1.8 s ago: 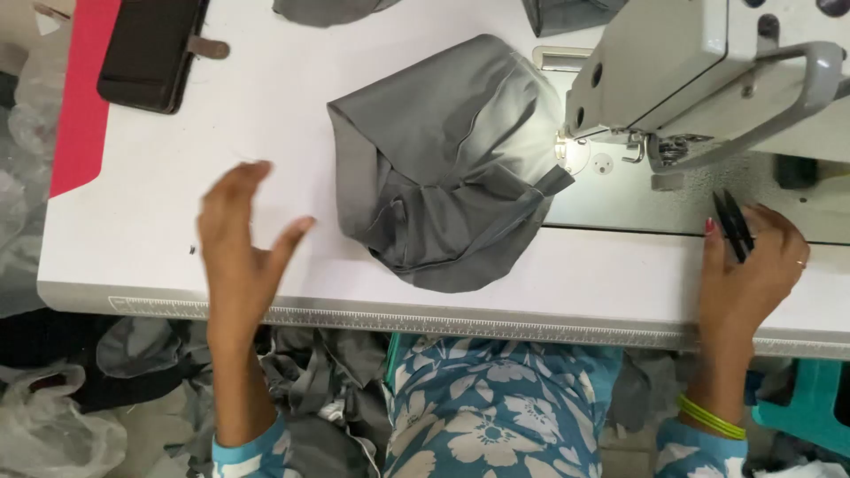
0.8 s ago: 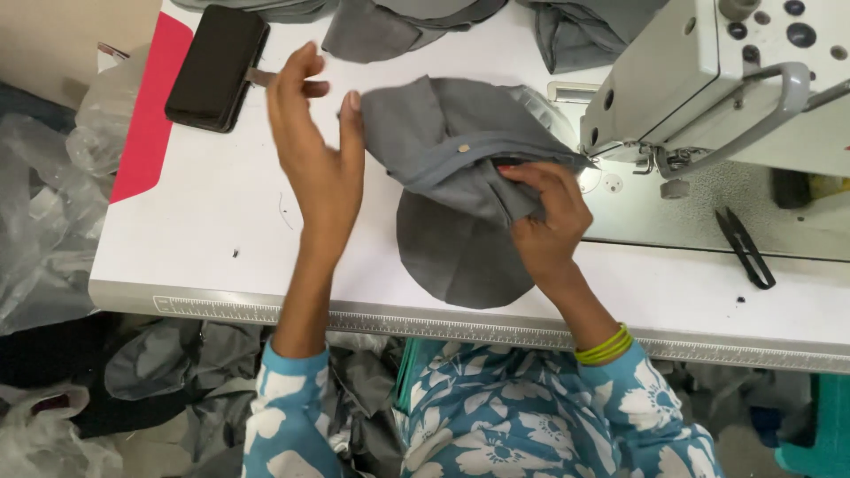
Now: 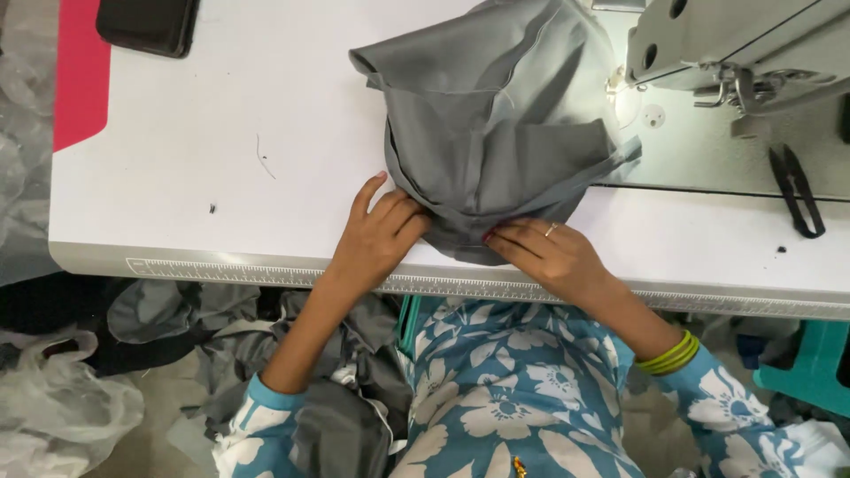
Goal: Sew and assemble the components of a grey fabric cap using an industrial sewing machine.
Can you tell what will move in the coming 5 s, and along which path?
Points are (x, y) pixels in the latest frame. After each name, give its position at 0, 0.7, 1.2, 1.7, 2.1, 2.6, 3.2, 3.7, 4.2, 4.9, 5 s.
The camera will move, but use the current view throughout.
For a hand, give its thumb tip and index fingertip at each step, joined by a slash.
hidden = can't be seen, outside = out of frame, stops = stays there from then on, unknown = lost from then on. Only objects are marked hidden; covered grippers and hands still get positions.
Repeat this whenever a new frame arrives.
grey fabric cap: (489, 130) (489, 130) (490, 121) (486, 116) (488, 113) (492, 116) (491, 114) (484, 120) (486, 120) (493, 114) (488, 118)
left hand: (415, 233)/(422, 222) (405, 247)/(413, 237) (446, 278)/(465, 254) (441, 268)/(464, 238) (437, 266)/(461, 234) (435, 267)/(460, 237) (436, 257)/(461, 231) (439, 268)/(459, 239) (438, 272)/(456, 246) (478, 279)/(503, 245) (478, 281)/(508, 242)
right hand: (513, 252)/(494, 236) (495, 272)/(480, 254) (486, 266)/(478, 252) (538, 207)/(562, 168) (535, 234)/(520, 220) (519, 262)/(509, 251) (502, 251)/(500, 236) (502, 255)/(497, 240) (502, 273)/(497, 260) (561, 240)/(568, 208) (570, 216)/(611, 162)

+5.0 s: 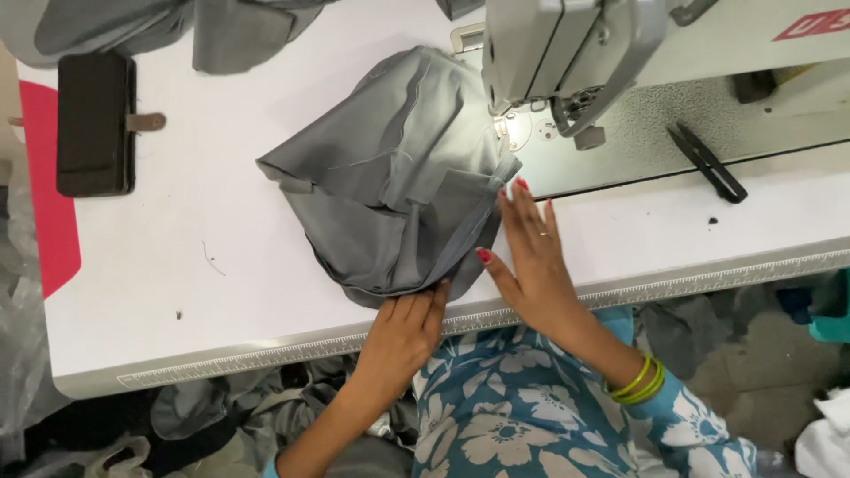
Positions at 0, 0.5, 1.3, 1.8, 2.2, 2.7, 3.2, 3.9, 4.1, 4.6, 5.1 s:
grey fabric cap: (396, 179) (398, 180) (399, 192) (395, 174) (398, 169) (405, 168) (405, 146) (403, 146) (403, 142) (402, 130) (398, 126)
left hand: (428, 324)/(444, 282) (428, 324)/(448, 288) (428, 332)/(446, 289) (434, 310)/(446, 271) (447, 305)/(456, 268) (456, 301)/(466, 267) (477, 270)/(481, 236) (476, 269)/(480, 235) (480, 263)/(484, 231) (489, 230)/(489, 201) (489, 232)/(490, 200)
right hand: (488, 248)/(510, 190) (479, 225)/(464, 212) (536, 196)/(507, 182) (532, 178)/(507, 164) (536, 193)/(509, 183) (546, 194)/(521, 185) (554, 175)/(522, 158) (547, 195)/(518, 186) (549, 188)/(521, 179) (540, 173)/(513, 158) (546, 187)/(516, 176)

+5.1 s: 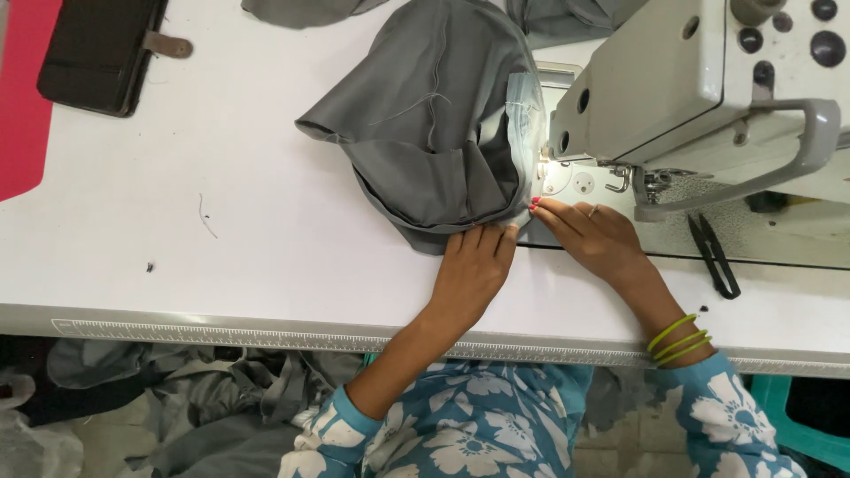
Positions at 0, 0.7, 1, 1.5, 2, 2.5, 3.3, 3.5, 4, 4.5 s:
grey fabric cap: (433, 122) (428, 119) (421, 116) (426, 111) (425, 116) (423, 112) (424, 122) (417, 124) (413, 124) (402, 143)
left hand: (499, 252)/(508, 221) (514, 228)/(514, 216) (506, 228)/(507, 211) (464, 223)/(493, 207) (465, 225)/(481, 215) (467, 240)/(482, 232) (494, 232)/(510, 216) (498, 221)/(516, 201) (497, 209)/(504, 202) (513, 218)/(515, 205)
right hand: (562, 220)/(537, 203) (555, 195)/(537, 184) (549, 205)/(526, 189) (547, 219)/(527, 199) (544, 221)/(526, 204) (546, 224)/(524, 207) (546, 215)/(541, 188) (546, 208)/(543, 183) (584, 192)/(555, 188) (551, 220)/(536, 200)

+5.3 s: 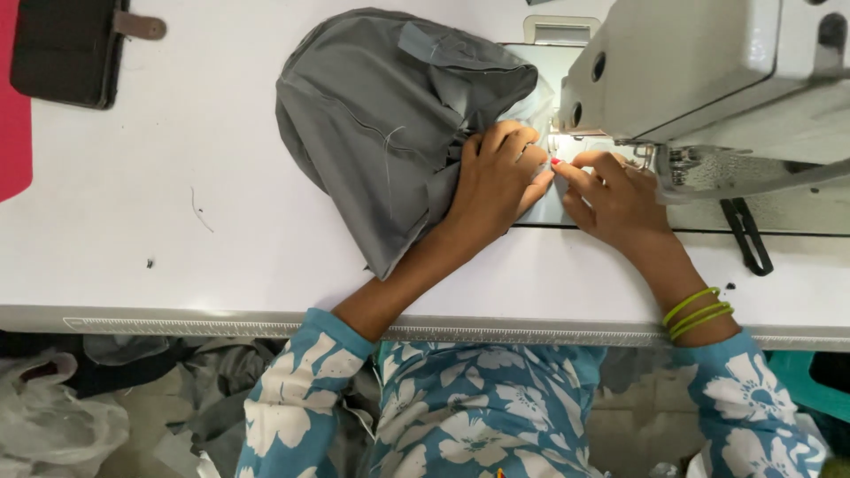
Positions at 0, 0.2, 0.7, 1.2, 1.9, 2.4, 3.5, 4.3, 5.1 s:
grey fabric cap: (405, 126) (404, 132) (409, 137) (411, 133) (431, 135) (393, 133) (393, 129) (392, 131) (398, 136)
left hand: (546, 179)/(539, 159) (548, 180)/(539, 159) (558, 163)/(537, 147) (460, 272)/(444, 189) (353, 147)/(369, 92) (501, 185)/(507, 171) (509, 168)/(513, 163) stops
right hand: (569, 188)/(558, 169) (572, 182)/(562, 167) (577, 175)/(564, 156) (568, 195)/(570, 168) (440, 277)/(482, 201) (439, 273)/(463, 221) (450, 274)/(462, 231) (442, 275)/(459, 222) (452, 261)/(477, 214)

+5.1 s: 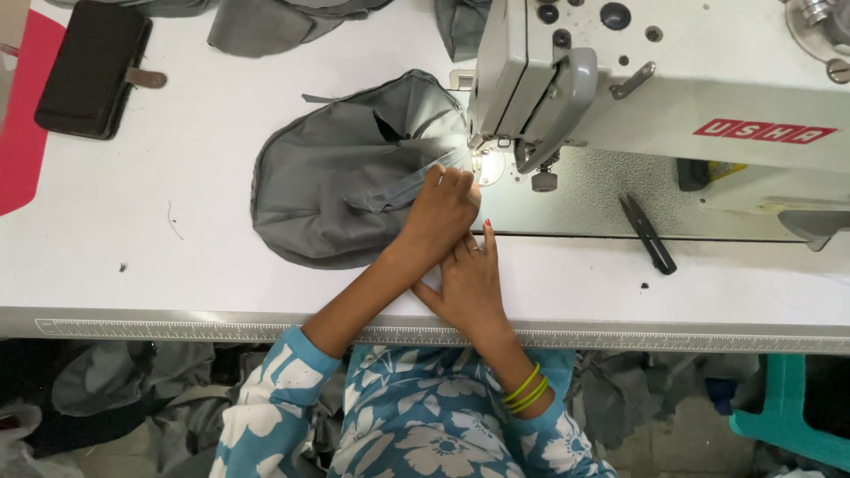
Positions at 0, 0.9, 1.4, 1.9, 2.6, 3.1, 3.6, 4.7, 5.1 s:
grey fabric cap: (365, 170) (376, 180) (372, 181) (371, 180) (386, 180) (360, 173) (373, 176) stops
left hand: (464, 201)/(466, 193) (465, 210)/(465, 199) (469, 216)/(466, 206) (467, 199)/(465, 196) (329, 125)/(326, 118) (322, 258)/(311, 220) (299, 285)/(301, 274) stops
right hand: (411, 280)/(435, 238) (428, 276)/(444, 242) (430, 276)/(443, 242) (427, 272)/(443, 235) (426, 279)/(429, 237) (421, 275)/(415, 259) (370, 272)/(355, 258) (368, 295)/(354, 284) (376, 297)/(363, 285)

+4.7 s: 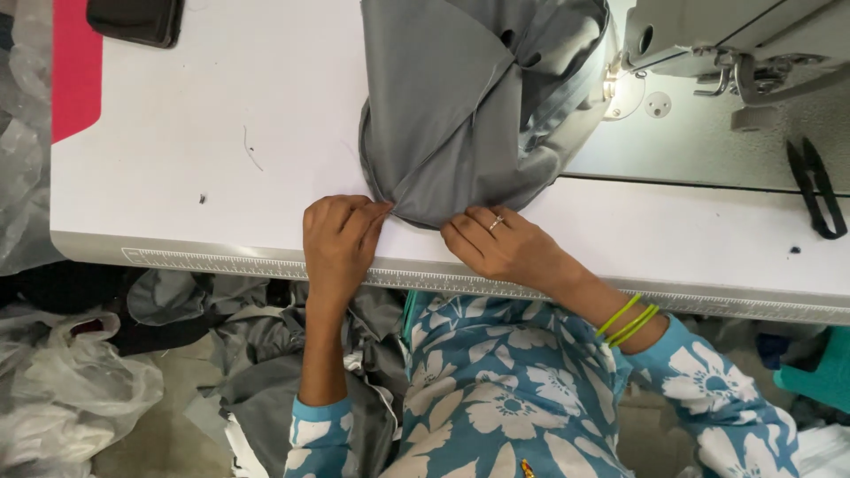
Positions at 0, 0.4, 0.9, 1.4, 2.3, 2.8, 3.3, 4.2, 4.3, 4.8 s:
grey fabric cap: (475, 96) (480, 98) (481, 102) (484, 101) (486, 96) (487, 106) (495, 101) (500, 100) (505, 95) (498, 78)
left hand: (385, 215)/(384, 205) (386, 216)/(386, 205) (441, 253)/(453, 230) (443, 253)/(458, 233) (473, 255)/(501, 225) (489, 261)/(522, 227) (526, 246)/(556, 209) (546, 240)/(574, 203) (551, 231)/(579, 194) (558, 215)/(583, 176)
right hand: (465, 234)/(450, 221) (471, 236)/(458, 223) (482, 253)/(467, 233) (522, 238)/(508, 220) (619, 152)/(592, 123) (601, 166)/(603, 137) (643, 135)/(620, 112) (661, 141)/(616, 120) (661, 130)/(626, 105) (645, 151)/(604, 134)

